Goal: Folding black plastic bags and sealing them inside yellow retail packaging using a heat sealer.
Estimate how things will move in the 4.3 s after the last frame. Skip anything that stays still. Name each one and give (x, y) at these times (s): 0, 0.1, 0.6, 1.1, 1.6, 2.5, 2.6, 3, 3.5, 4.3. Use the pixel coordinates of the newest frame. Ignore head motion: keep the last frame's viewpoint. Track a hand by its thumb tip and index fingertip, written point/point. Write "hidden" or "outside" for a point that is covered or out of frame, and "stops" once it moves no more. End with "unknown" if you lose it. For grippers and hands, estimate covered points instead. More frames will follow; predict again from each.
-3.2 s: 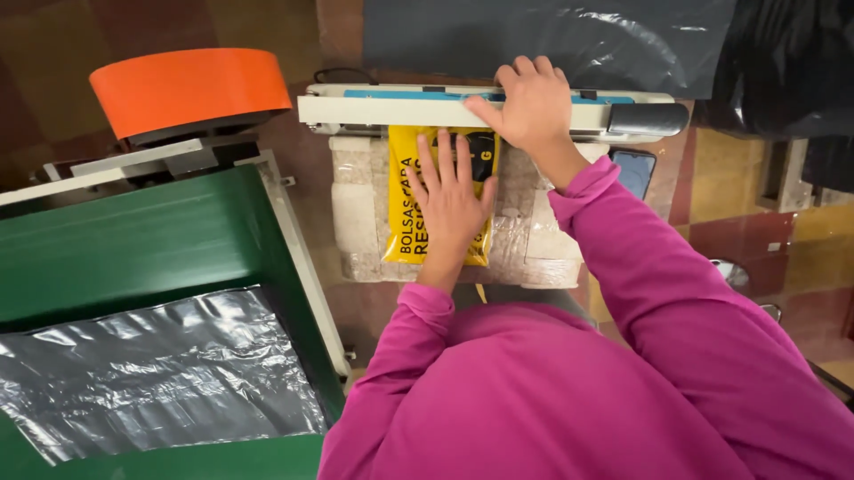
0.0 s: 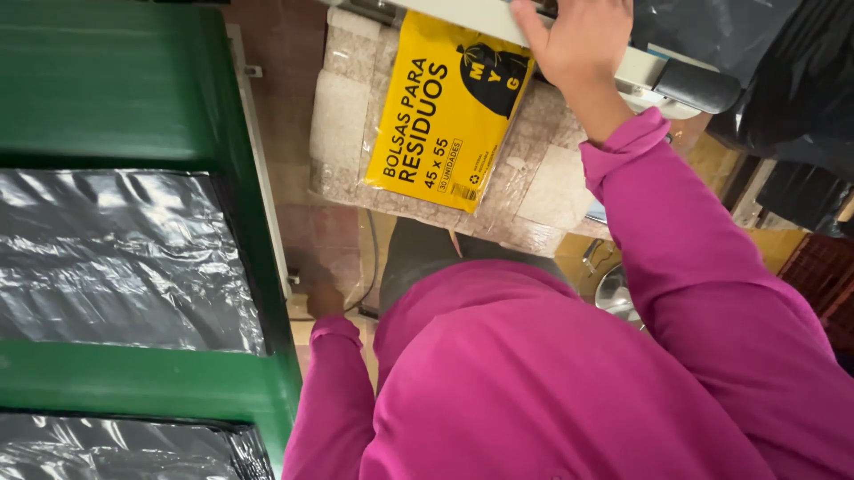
filled yellow retail package: (447, 113) (447, 113) (447, 113) (458, 118) (459, 128) (404, 232) (392, 290) (372, 438) (436, 478) outside
white heat sealer with lever arm: hidden (546, 33) (526, 29) (525, 33) (527, 38) (575, 245) (487, 417) hidden hidden hidden
left hand: (330, 273)/(309, 260) (338, 270)/(307, 259) (377, 190)/(361, 194) (443, 90)/(417, 77) (442, 113)/(428, 85) (392, 345)/(347, 314) (390, 421)/(339, 409) outside outside outside

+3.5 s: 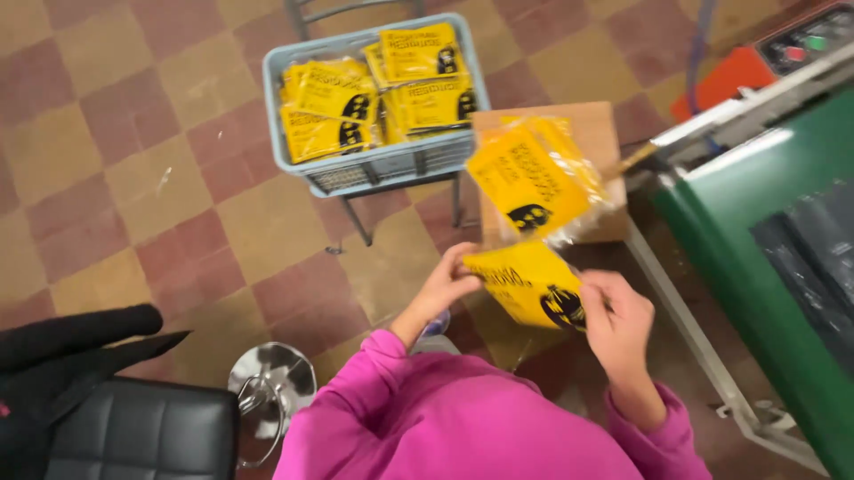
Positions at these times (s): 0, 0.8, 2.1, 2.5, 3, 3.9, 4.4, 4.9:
filled yellow retail package: (531, 283) (329, 117) (329, 117) (329, 117) hidden hidden hidden hidden
stack of black plastic bags: (817, 273) (817, 273) (790, 274) outside outside outside outside outside
left hand: (478, 285)/(480, 255) (331, 167)/(314, 162) (831, 292)/(852, 289) (818, 303)/(844, 296) (837, 243)/outside outside outside outside
right hand: (587, 283)/(587, 279) (499, 247)/(502, 240) outside outside outside outside outside outside

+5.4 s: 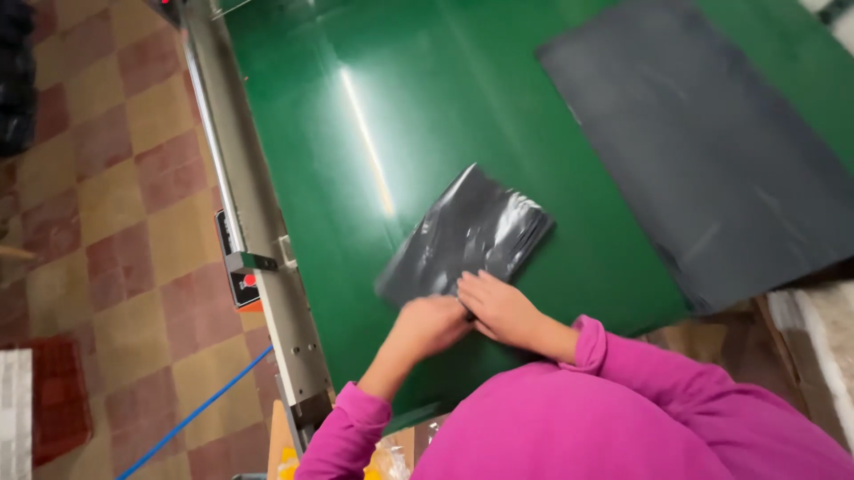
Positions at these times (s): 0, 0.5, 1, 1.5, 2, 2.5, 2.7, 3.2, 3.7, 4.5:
stack of black plastic bags: (464, 243) (505, 255) (495, 251) stops
stack of black plastic bags: (701, 149) (701, 149) (663, 155) (634, 167) (589, 165) (616, 163) (651, 199) (636, 193) (639, 206) (669, 219)
left hand: (460, 315)/(447, 307) (448, 265)/(440, 269) (721, 322)/(746, 281) (756, 244)/(746, 234) (616, 145)/(597, 142) (610, 134)/(600, 134) (600, 147)/(588, 136) (680, 122)/(664, 93) (685, 216)/(654, 166) (697, 122)/(681, 144)
right hand: (479, 320)/(464, 286) (556, 271)/(547, 272) (676, 360)/(656, 362) outside (706, 50)/(747, 27) (718, 18)/(728, 5) (791, 78)/(804, 54) (758, 99)/(740, 85) (744, 130)/(769, 85) (790, 188)/(768, 187)

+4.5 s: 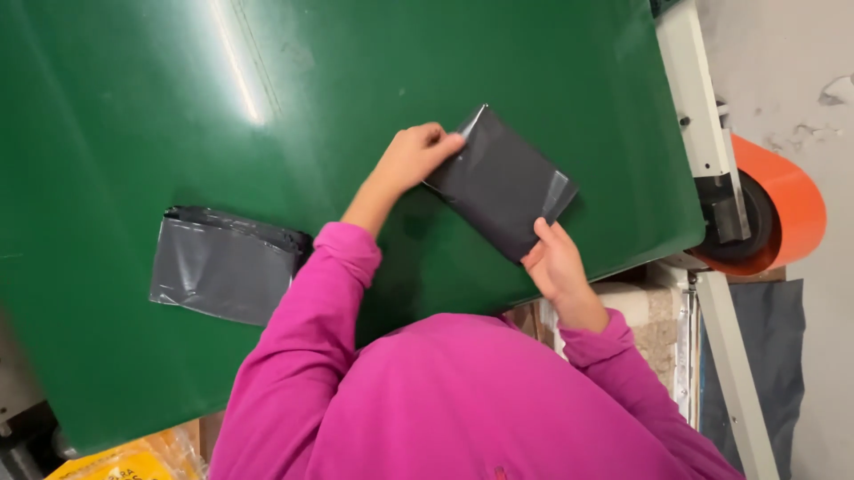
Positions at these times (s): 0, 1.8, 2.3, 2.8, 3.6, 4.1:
stack of black plastic bags: (499, 184) hidden hidden (422, 190) (520, 286) (464, 289)
yellow printed packaging sleeve: hidden outside outside outside (349, 157) (351, 159)
left hand: (459, 133)/(452, 149) outside outside outside (389, 230)/(375, 207) (400, 234)/(396, 227)

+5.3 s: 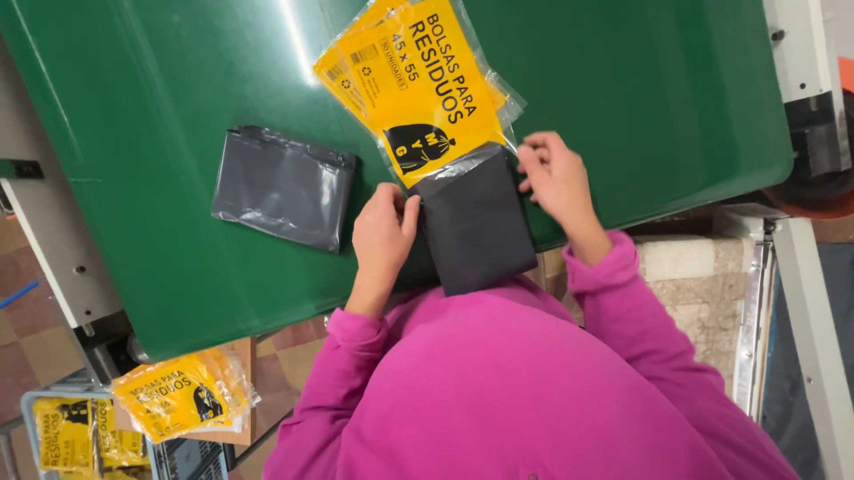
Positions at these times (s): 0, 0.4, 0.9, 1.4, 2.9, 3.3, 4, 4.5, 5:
stack of black plastic bags: (284, 188) (284, 188) (284, 188) (291, 192) (451, 212) (363, 264) (291, 235) (311, 176) (515, 256)
stack of black plastic bags: (474, 223) (485, 239) (534, 204) hidden hidden hidden hidden hidden hidden
yellow printed packaging sleeve: (420, 91) (469, 139) (528, 134) (599, 129) (600, 137) stops
yellow printed packaging sleeve: (354, 73) (354, 73) (354, 73) (354, 73) (165, 201) (196, 179) (67, 164) (196, 142) (321, 120)
left hand: (417, 198)/(400, 202) (432, 238)/(426, 235) (462, 201)/(447, 202) (243, 156)/(187, 142) (209, 194)/(194, 199) (239, 159)/(229, 160) (65, 88)/(55, 95) unknown
right hand: (524, 150)/(531, 142) (543, 196)/(545, 206) (607, 175)/(604, 188) (682, 160)/(689, 157) (468, 219)/(465, 190) (368, 255)/(366, 230) (299, 224)/(309, 207) (326, 173)/(335, 161) (532, 261)/(533, 230)

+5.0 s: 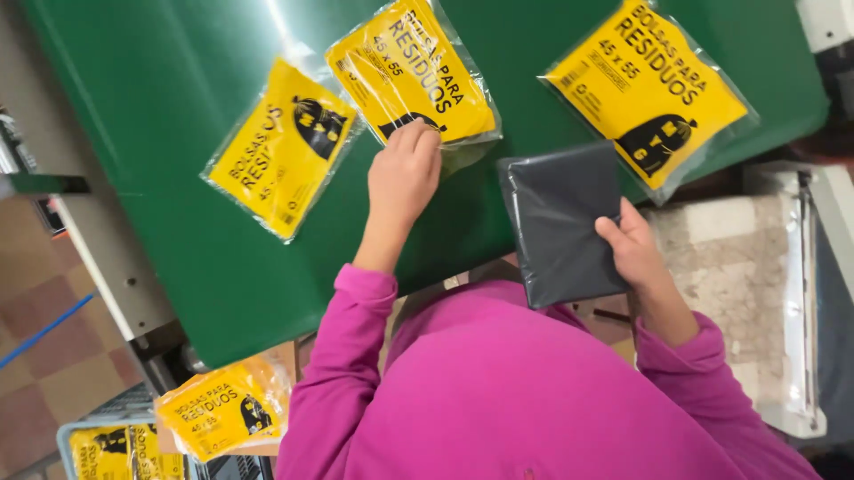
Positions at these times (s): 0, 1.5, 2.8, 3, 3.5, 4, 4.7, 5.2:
stack of black plastic bags: (566, 224) (484, 209) hidden hidden hidden (808, 389) outside outside
yellow printed packaging sleeve: (414, 77) (445, 135) (470, 146) (473, 138) (613, 275) (725, 288) outside (846, 355)
left hand: (437, 146)/(434, 140) (430, 224)/(424, 223) (515, 155)/(495, 100) (515, 151)/(500, 97) (658, 249)/(668, 245) outside outside outside
right hand: (593, 220)/(590, 190) (526, 180)/(529, 184) (572, 198)/(574, 199) (551, 188)/(555, 189) (683, 328)/(716, 295) (654, 456)/(669, 465) outside (850, 437)/outside

